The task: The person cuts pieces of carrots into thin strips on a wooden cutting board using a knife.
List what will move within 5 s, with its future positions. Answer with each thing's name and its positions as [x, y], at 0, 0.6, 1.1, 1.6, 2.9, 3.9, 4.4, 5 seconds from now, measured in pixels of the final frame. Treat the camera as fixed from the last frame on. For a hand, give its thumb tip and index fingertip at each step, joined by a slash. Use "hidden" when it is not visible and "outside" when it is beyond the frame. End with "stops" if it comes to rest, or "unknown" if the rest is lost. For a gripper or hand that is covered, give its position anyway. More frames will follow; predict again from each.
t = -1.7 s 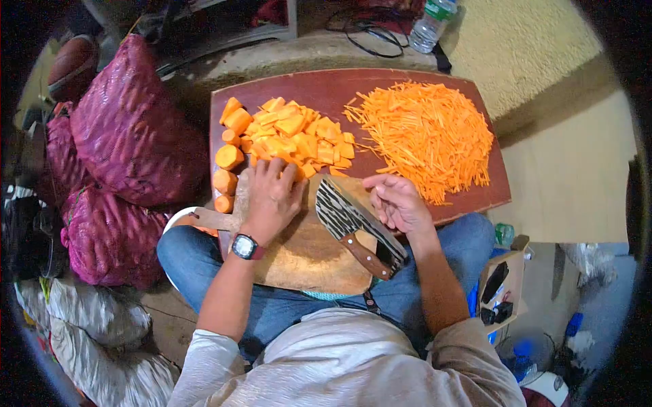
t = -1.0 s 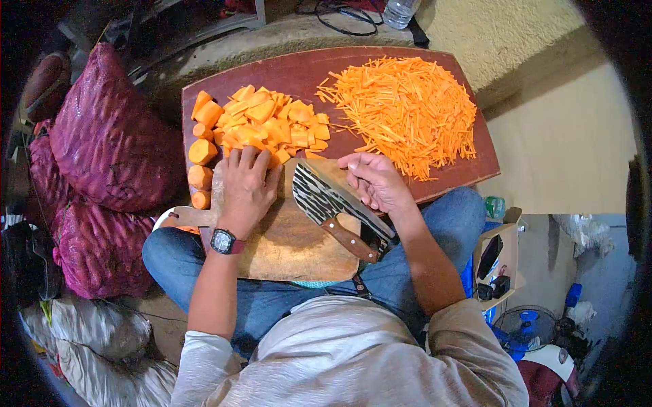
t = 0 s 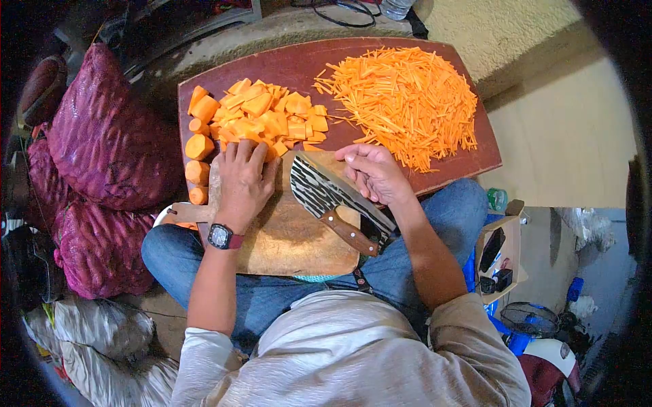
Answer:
patterned cleaver with wooden handle: [326, 202] [326, 202] [326, 202] [326, 202] [322, 202] [319, 213] [319, 225] [312, 221]
flat carrot piece: hidden hidden hidden hidden [278, 213] [287, 207] [291, 204] [293, 203]
left hand: [274, 162]/[265, 149] [273, 160]/[266, 147] [254, 146]/[238, 126] [261, 123]/[254, 107] [283, 223]/[273, 203] [292, 224]/[283, 209] [298, 230]/[292, 214] [292, 235]/[294, 211]
right hand: [347, 156]/[337, 159] [348, 154]/[340, 158] [346, 155]/[338, 159] [345, 157]/[337, 158] [340, 224]/[333, 204] [344, 247]/[338, 213] [346, 264]/[340, 232] [331, 253]/[326, 226]

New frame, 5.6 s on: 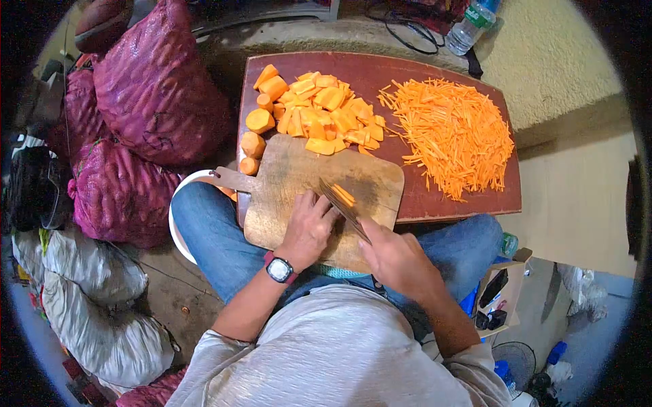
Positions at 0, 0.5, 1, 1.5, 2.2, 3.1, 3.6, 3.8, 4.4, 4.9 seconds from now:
patterned cleaver with wooden handle: [348, 213] [341, 205] [344, 214] [334, 201] [331, 203] [347, 222] [334, 208] [349, 224] [334, 209] [349, 224]
left hand: [330, 218]/[339, 202] [330, 222]/[339, 206] [331, 225]/[337, 209] [330, 228]/[337, 211] [330, 228]/[336, 211] [329, 228]/[331, 213] [330, 228]/[331, 214] [327, 227]/[328, 214] [330, 232]/[328, 219] [328, 234]/[330, 211]
right hand: [362, 245]/[363, 222] [355, 238]/[356, 212] [356, 247]/[358, 224] [350, 235]/[350, 215] [348, 238]/[348, 216] [354, 248]/[353, 229] [348, 239]/[349, 222] [355, 250]/[355, 232] [343, 237]/[341, 216] [351, 248]/[351, 228]

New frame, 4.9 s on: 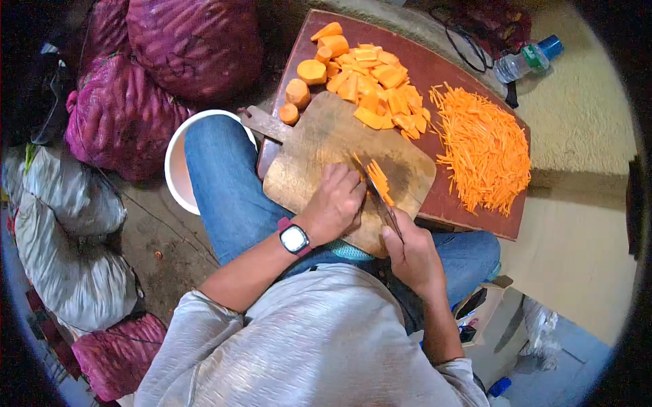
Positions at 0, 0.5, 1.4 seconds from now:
patterned cleaver with wooden handle: [380, 203] [376, 190] [375, 201]
left hand: [352, 209]/[364, 185] [354, 206]/[363, 186] [335, 149]/[333, 148]

